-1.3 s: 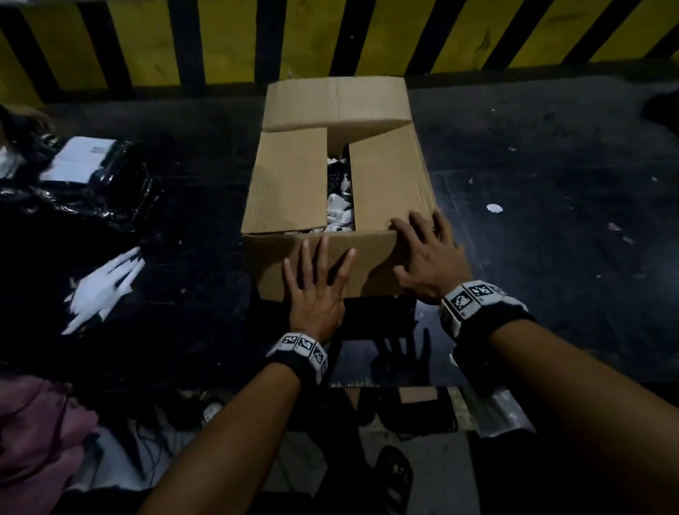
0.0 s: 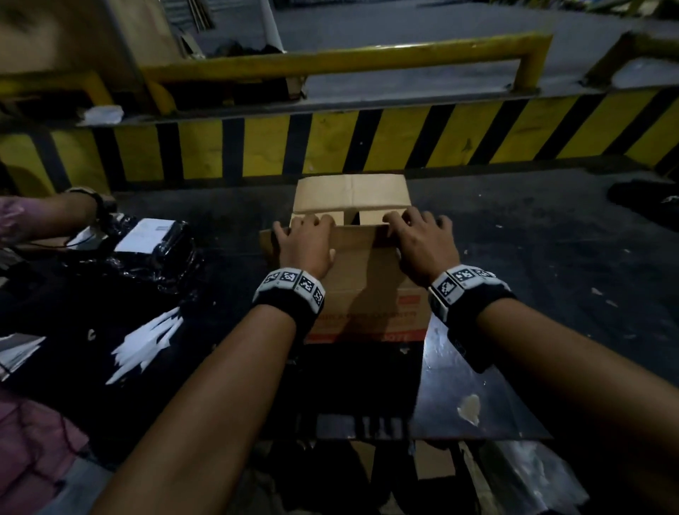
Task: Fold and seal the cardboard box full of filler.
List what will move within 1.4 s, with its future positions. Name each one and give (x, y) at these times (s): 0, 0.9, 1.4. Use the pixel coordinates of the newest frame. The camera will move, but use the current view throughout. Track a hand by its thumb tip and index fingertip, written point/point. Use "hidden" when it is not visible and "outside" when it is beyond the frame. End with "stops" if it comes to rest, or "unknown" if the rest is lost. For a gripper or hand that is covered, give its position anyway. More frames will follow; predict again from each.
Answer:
left hand: (336, 253)/(330, 227) (323, 214)/(303, 192) (307, 210)/(303, 223)
right hand: (400, 253)/(391, 224) (365, 278)/(379, 248) (361, 271)/(369, 207)

